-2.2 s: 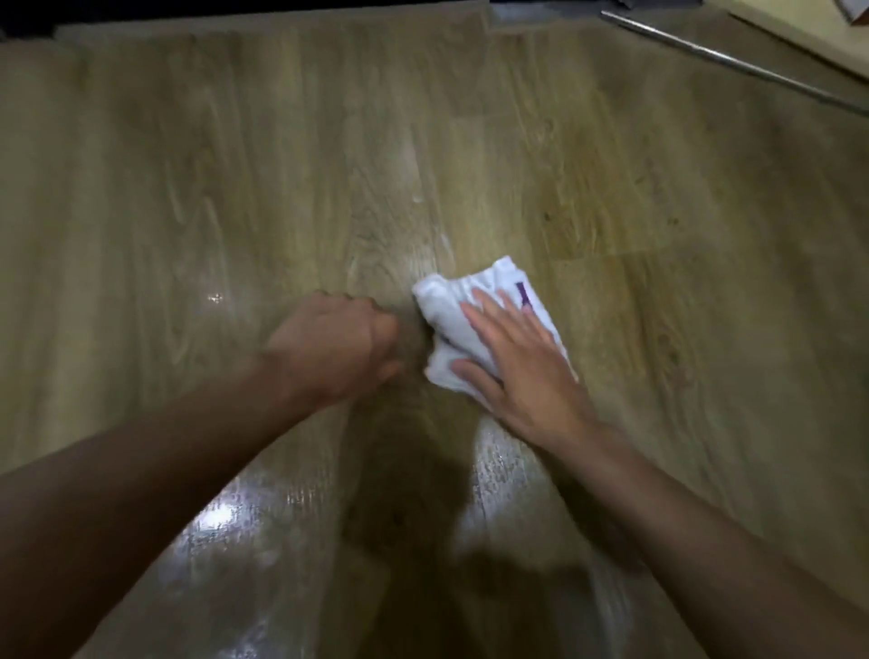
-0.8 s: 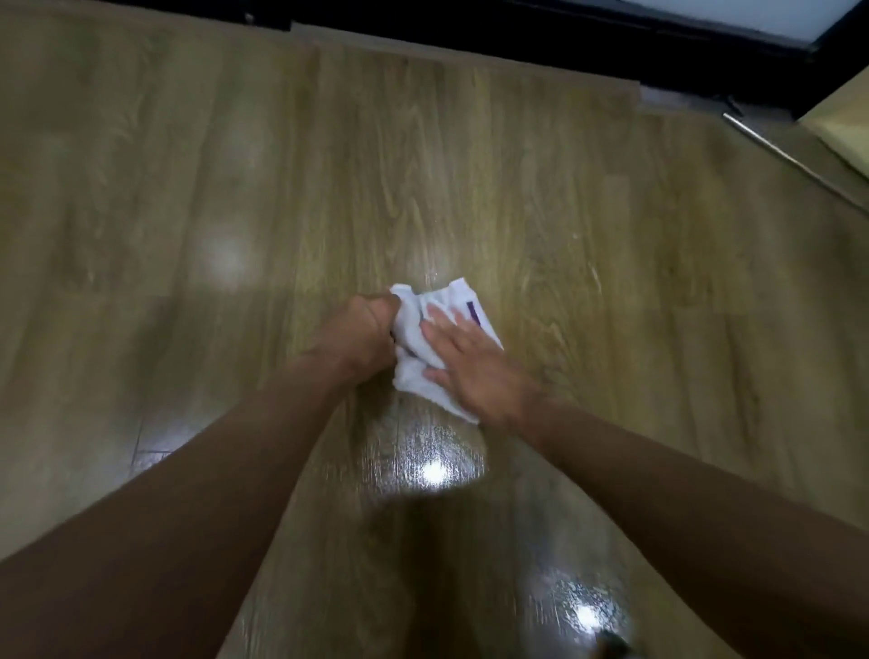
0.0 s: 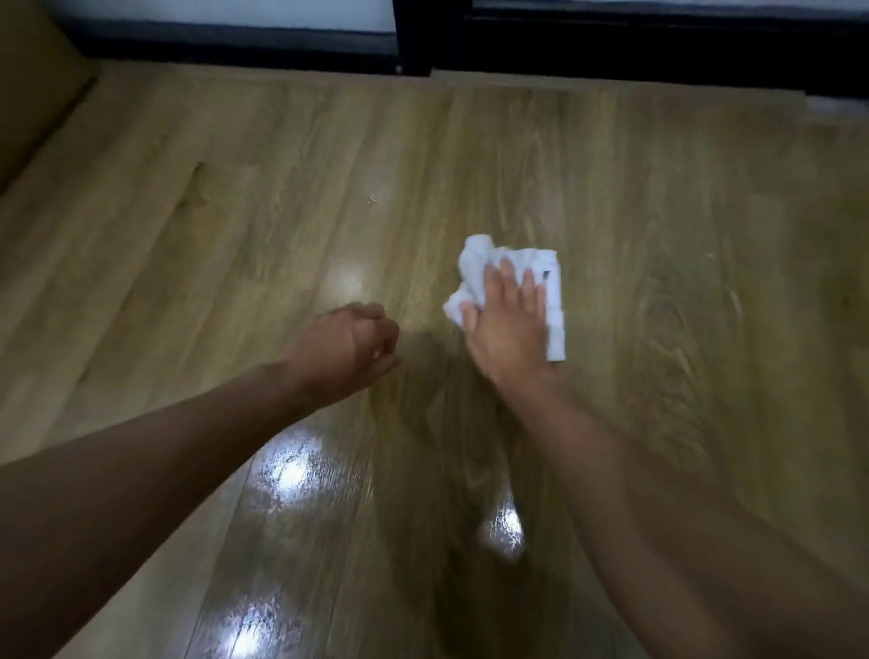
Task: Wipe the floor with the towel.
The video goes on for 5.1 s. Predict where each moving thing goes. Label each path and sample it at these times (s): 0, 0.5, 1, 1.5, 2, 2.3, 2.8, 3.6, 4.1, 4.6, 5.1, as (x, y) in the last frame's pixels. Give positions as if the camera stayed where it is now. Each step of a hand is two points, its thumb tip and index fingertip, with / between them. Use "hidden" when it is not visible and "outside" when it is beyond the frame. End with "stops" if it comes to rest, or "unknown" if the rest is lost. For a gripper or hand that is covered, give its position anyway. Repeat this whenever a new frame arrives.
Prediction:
white towel with purple tag: (508, 292) (427, 308) (401, 307) (297, 324) (229, 312) (245, 251) (191, 252) (140, 285) (130, 222) (160, 180) (200, 178)
left hand: (399, 355)/(390, 345) (348, 381)/(344, 349) (299, 372)/(306, 349) (211, 354)/(210, 333) (175, 357)/(184, 344) (134, 346)/(132, 323) (87, 324)/(77, 311) (79, 326)/(86, 316) (84, 329)/(84, 324) (91, 328)/(81, 312) (159, 202)/(147, 175)
right hand: (473, 302)/(496, 268) (396, 320)/(404, 281) (372, 325)/(380, 290) (270, 346)/(279, 309) (210, 336)/(211, 298) (229, 261)/(229, 232) (175, 266)/(169, 234) (155, 301)/(118, 277) (129, 243)/(99, 207) (141, 188)/(139, 167) (176, 189)/(178, 172)

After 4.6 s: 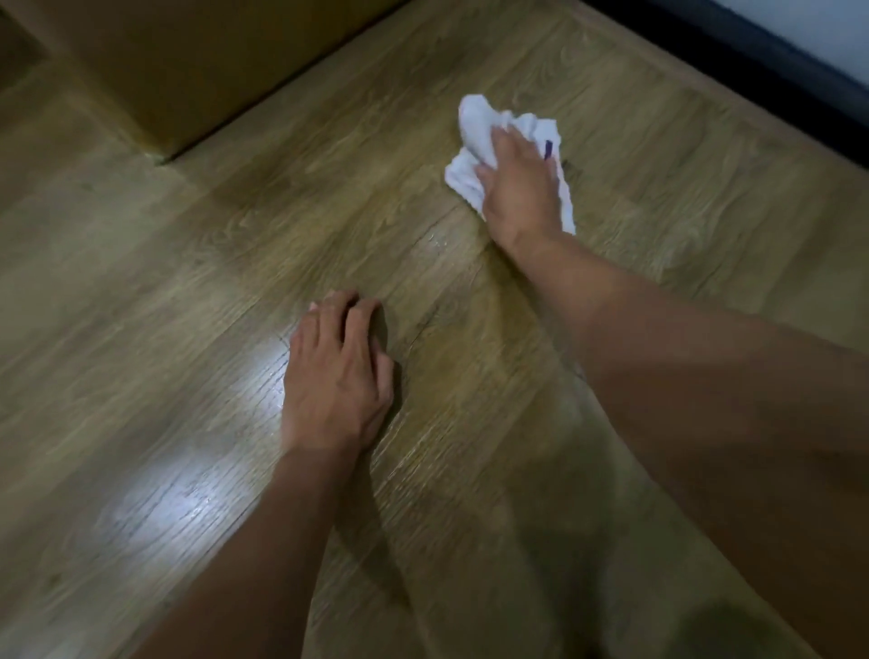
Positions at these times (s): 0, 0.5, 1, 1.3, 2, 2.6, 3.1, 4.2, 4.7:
white towel with purple tag: (511, 163) (576, 196) (586, 199) (628, 169) (693, 233) (803, 271) (851, 346) outside outside
left hand: (375, 342)/(364, 307) (538, 221)/(535, 171) (528, 236)/(520, 207) (530, 241)/(523, 214) (540, 239)/(531, 207) (628, 287)/(617, 271) (689, 332)/(674, 288) (823, 437)/(808, 399) outside
right hand: (488, 164)/(493, 131) (542, 197)/(547, 169) (567, 207)/(570, 169) (608, 168)/(623, 136) (685, 235)/(679, 204) (785, 273)/(797, 242) (823, 357)/(843, 311) outside outside

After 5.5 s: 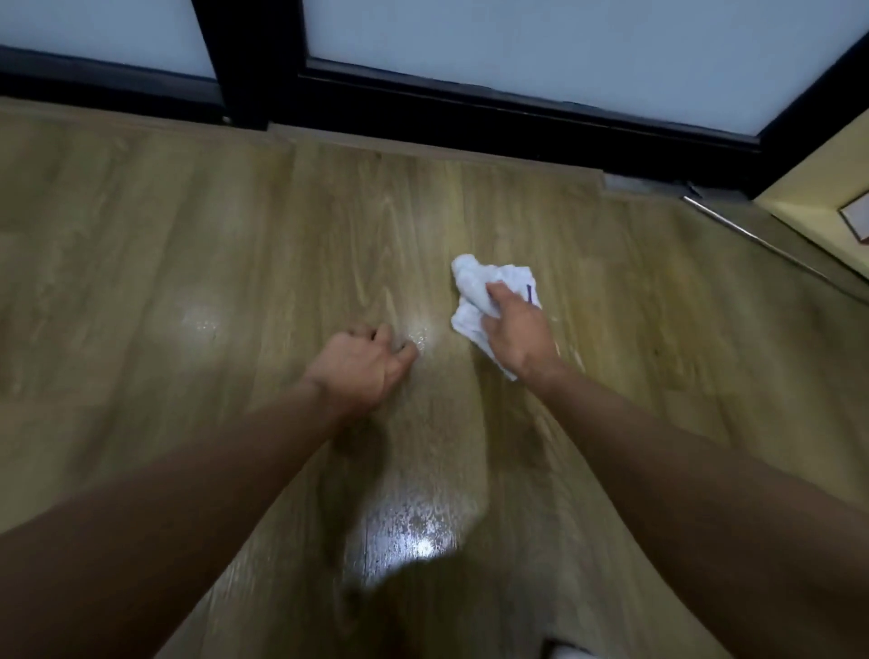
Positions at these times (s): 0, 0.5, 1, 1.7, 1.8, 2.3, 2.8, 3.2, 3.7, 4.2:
white towel with purple tag: (494, 306) (488, 289) (531, 293) (584, 340) (632, 316) (676, 331) (711, 326) (715, 344) (695, 312) (641, 264)
left hand: (392, 365)/(407, 341) (427, 356)/(432, 321) (473, 342)/(465, 323) (534, 375)/(521, 325) (535, 381)/(522, 318) (595, 372)/(585, 331) (631, 377)/(622, 329) (639, 371)/(635, 326) (633, 371)/(636, 308) (568, 289)/(572, 268)
right hand: (489, 312)/(492, 280) (474, 295)/(476, 265) (516, 312)/(517, 280) (573, 352)/(577, 337) (623, 310)/(627, 298) (674, 337)/(677, 305) (711, 331)/(717, 307) (722, 364)/(717, 336) (700, 327)/(697, 301) (646, 277)/(642, 255)

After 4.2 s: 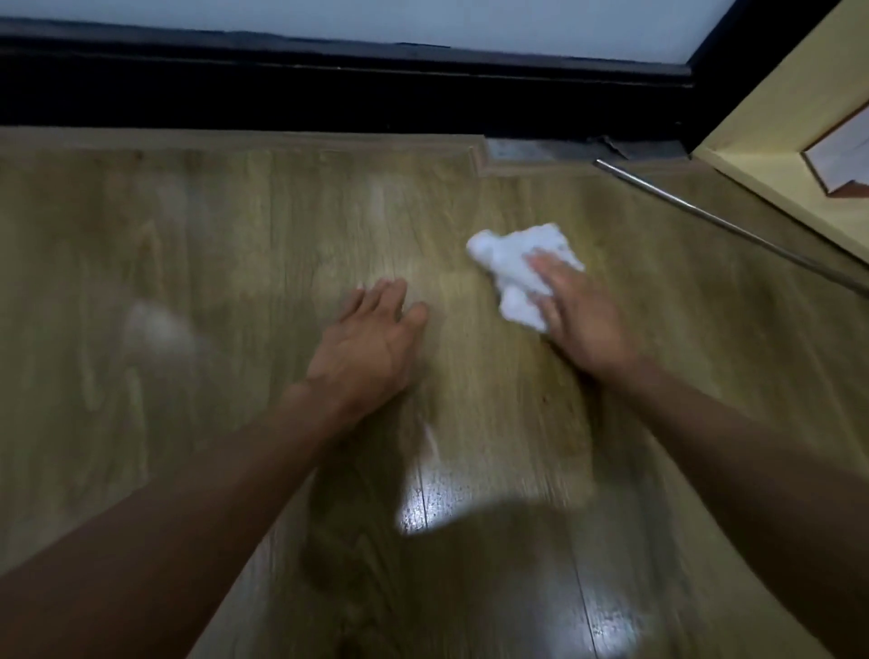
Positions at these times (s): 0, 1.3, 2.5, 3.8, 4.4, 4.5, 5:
white towel with purple tag: (527, 272) (248, 294) (139, 227) (97, 201) outside outside outside
left hand: (411, 332)/(424, 294) (111, 294)/(136, 278) (32, 323)/(14, 300) outside outside outside outside
right hand: (533, 291)/(529, 258) (238, 320)/(227, 277) (122, 256)/(112, 202) (85, 219)/(90, 178) outside outside outside

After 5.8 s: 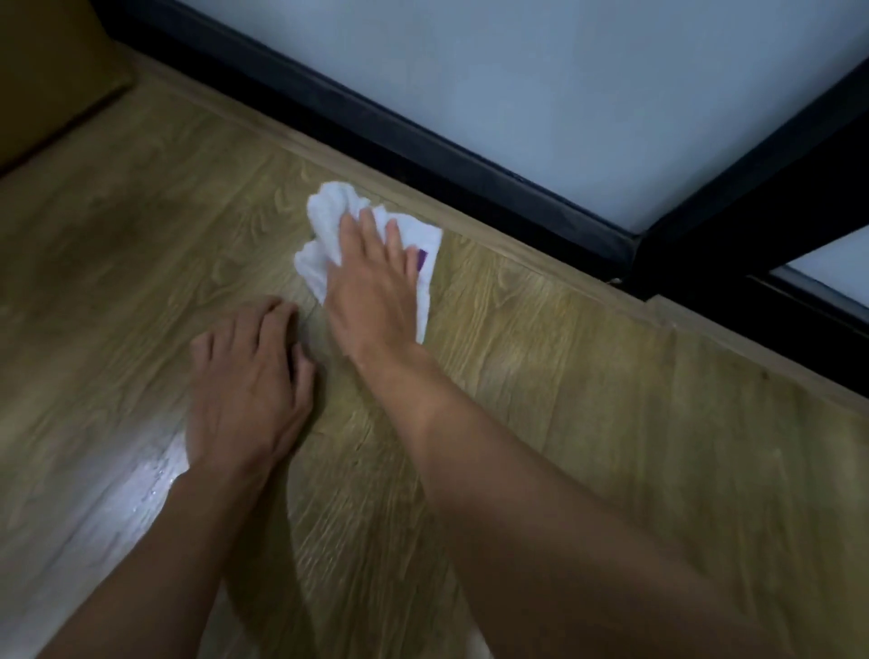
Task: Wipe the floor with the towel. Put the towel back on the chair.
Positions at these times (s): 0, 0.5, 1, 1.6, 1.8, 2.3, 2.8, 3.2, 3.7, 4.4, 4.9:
white towel with purple tag: (369, 255) (279, 239) (240, 247) (394, 378) (446, 452) hidden hidden hidden hidden hidden hidden
left hand: (299, 347)/(285, 314) (284, 333)/(229, 270) (279, 328)/(229, 265) (356, 362)/(341, 356) (445, 375)/(400, 351) unknown
right hand: (338, 264)/(349, 209) (240, 254)/(248, 198) (225, 254)/(204, 212) (361, 352)/(385, 308) (447, 402)/(450, 367) unknown

